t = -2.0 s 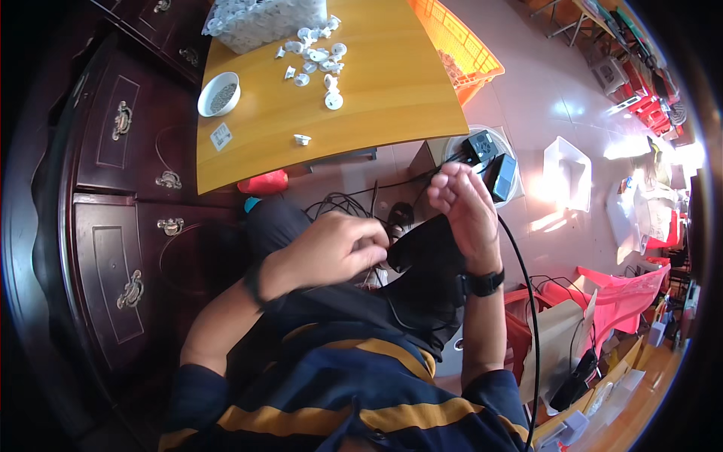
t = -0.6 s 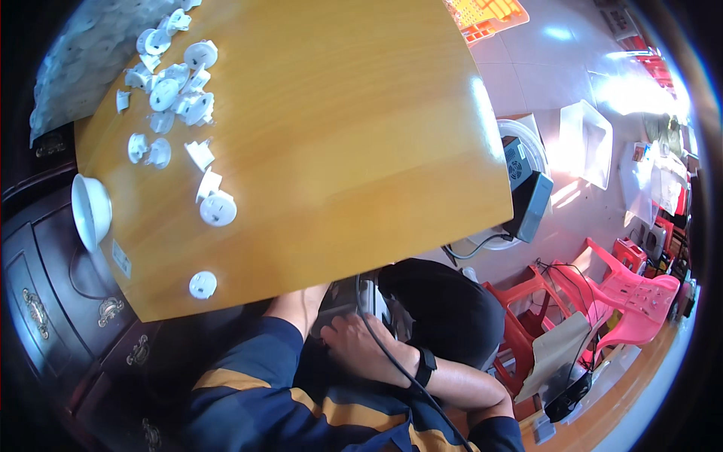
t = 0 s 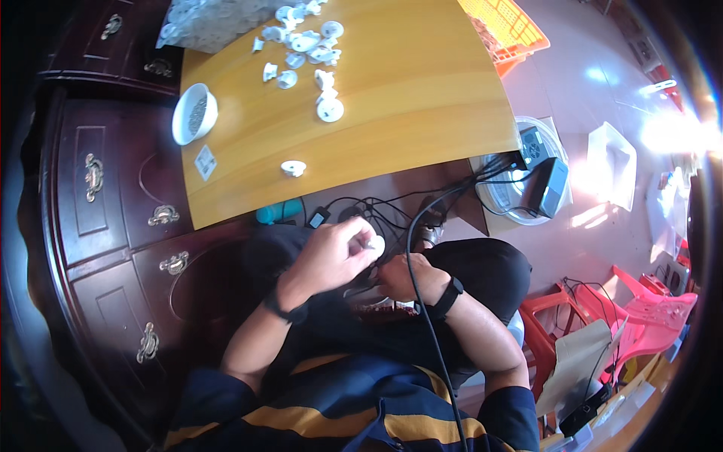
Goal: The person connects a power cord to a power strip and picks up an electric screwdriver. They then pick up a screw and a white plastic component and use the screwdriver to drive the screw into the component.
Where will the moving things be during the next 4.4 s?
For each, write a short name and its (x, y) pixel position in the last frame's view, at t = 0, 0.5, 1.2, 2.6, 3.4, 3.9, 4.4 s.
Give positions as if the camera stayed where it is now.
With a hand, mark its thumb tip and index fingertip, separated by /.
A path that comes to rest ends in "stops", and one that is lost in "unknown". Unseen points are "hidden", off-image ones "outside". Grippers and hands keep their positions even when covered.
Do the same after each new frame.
white plastic component: (374, 244) (280, 126) (299, 90) stops
left hand: (372, 248)/(371, 241) (284, 123)/(267, 125) (288, 140)/(271, 116) (416, 222)/(414, 218) (405, 232)/(404, 229) (362, 206)/(361, 210) (369, 196)/(372, 201)
right hand: (382, 291)/(388, 282) (383, 292)/(390, 283) (375, 289)/(380, 280) (372, 324)/(376, 319) (372, 307)/(376, 299) (367, 244)/(367, 241) (396, 217)/(396, 227)

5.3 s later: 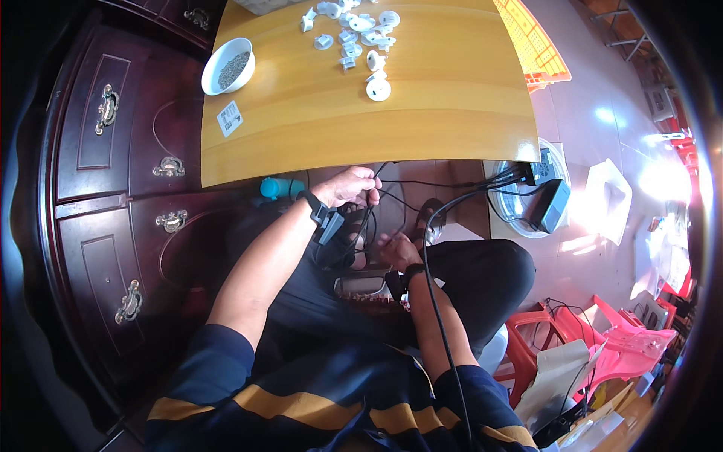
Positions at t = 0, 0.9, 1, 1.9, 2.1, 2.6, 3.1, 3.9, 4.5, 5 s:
black power cord with plug: (378, 188) (376, 197) (375, 197) (373, 192) (377, 186) (426, 179) (374, 192) (341, 177) (336, 175) (341, 166)
left hand: (380, 183)/(383, 188) (367, 206)/(362, 209) (367, 208)/(362, 211) (363, 171)/(361, 177) (368, 153)/(368, 159) (432, 182)/(436, 175) (363, 186)/(368, 174) (324, 182)/(327, 184) (322, 157)/(330, 160) (326, 148)/(331, 141)
right hand: (395, 239)/(392, 231) (360, 226)/(369, 215) (359, 226)/(369, 214) (388, 222)/(385, 220) (376, 233)/(371, 229) (367, 236)/(366, 235) (353, 238)/(351, 222) (353, 165)/(340, 181) (352, 175)/(343, 205) (358, 175)/(352, 187)

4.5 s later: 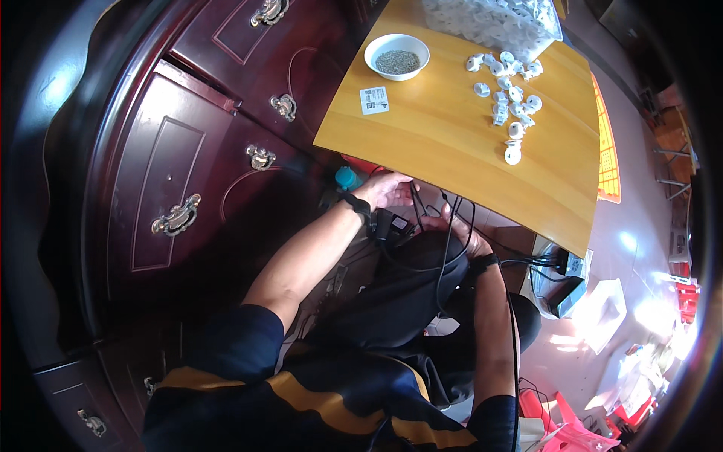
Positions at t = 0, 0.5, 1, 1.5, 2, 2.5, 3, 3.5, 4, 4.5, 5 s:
black power cord with plug: (416, 195) (417, 190) (402, 179) (333, 211) (261, 221) (218, 237) (295, 230) (326, 255) (332, 276) (335, 294) (337, 294)
left hand: (412, 174)/(416, 180) (415, 167)/(421, 164) (400, 180)/(401, 187) (332, 216)/(344, 215) (274, 205)/(295, 204) (233, 204)/(269, 203) (293, 224)/(305, 234) (321, 256)/(316, 258) (327, 285)/(323, 286) (334, 305)/(334, 308) (336, 302)/(337, 306)
right hand: (447, 205)/(417, 224) (451, 207)/(427, 212) (453, 207)/(435, 198) (459, 225)/(451, 221) (493, 239)/(479, 228) (486, 239)/(474, 227) (479, 241)/(470, 233) (481, 245)/(470, 237) (488, 252)/(478, 245) (486, 263)/(477, 254) (485, 259)/(475, 259)

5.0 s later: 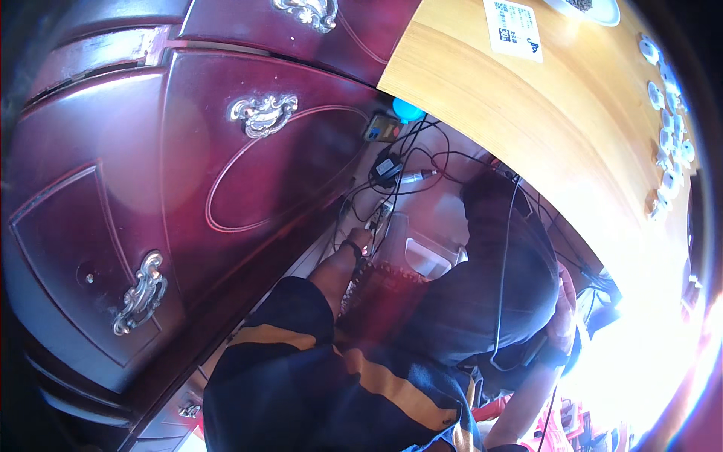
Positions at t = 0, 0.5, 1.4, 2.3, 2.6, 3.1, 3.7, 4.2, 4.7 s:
silver and black electric screwdriver: (413, 177) (413, 177) (413, 177) (414, 184) (407, 187) (386, 172) (436, 226) (453, 262) (518, 372)
left hand: (370, 233)/(370, 237) (367, 231)/(367, 237) (361, 208)/(357, 208) (405, 183)/(409, 172) (393, 195)/(390, 186) (384, 175)/(379, 162) (425, 181)/(440, 149) (432, 200)/(453, 147) (517, 278)/(540, 166)
right hand: (560, 277)/(548, 261) (557, 276)/(547, 258) (555, 274)/(542, 257) (557, 284)/(545, 262) (546, 277)/(542, 257) (591, 283)/(582, 259) (535, 351)/(533, 324) (546, 376)/(536, 367) (567, 371)/(563, 359)

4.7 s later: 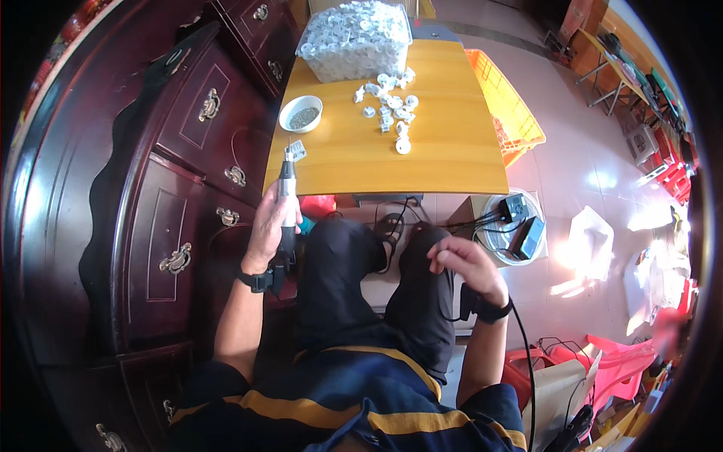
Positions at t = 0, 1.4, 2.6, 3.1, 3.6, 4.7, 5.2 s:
silver and black electric screwdriver: (287, 201) (363, 220) (357, 232) (352, 235) (353, 240) (321, 253) (318, 252)
left hand: (287, 196)/(293, 179) (352, 255)/(356, 234) (355, 259)/(348, 233) (347, 257)/(341, 236) (352, 266)/(341, 241) (326, 267)/(322, 255) (320, 267)/(316, 253)
right hand: (443, 251)/(437, 253) (376, 201)/(367, 194) (361, 220)/(359, 204) (359, 225)/(355, 206) (383, 200)/(367, 196) unknown

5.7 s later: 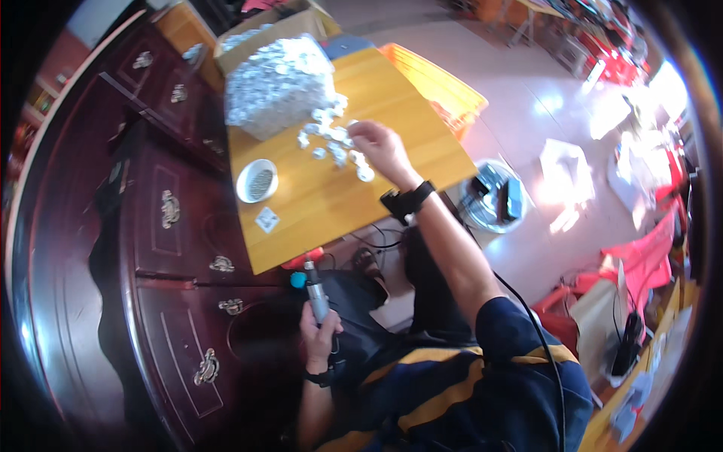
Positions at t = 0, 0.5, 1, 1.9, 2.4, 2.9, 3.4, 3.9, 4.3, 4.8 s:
silver and black electric screwdriver: (317, 299) (313, 300) (328, 298) (331, 298) (338, 300) (349, 299) (353, 283) (374, 291) (386, 297) (408, 299)
gray plastic stool: hidden (506, 312) (506, 312) (506, 312) (500, 334) (482, 274) (497, 295) (506, 315) (513, 302) (516, 305)
left hand: (334, 312)/(327, 300) (328, 313)/(322, 298) (344, 312)/(334, 299) (349, 311)/(338, 301) (354, 313)/(342, 298) (361, 313)/(347, 293) (366, 297)/(350, 274) (359, 306)/(358, 298) (387, 307)/(381, 305) (405, 310)/(404, 302)
right hand: (356, 140)/(353, 132) (489, 285)/(484, 294) (450, 182)/(448, 174) (476, 206)/(481, 192) (483, 316)/(482, 317) (474, 287)/(474, 289) (485, 308)/(484, 309) (494, 322)/(493, 322) (495, 321)/(495, 321) (499, 330)/(498, 329)

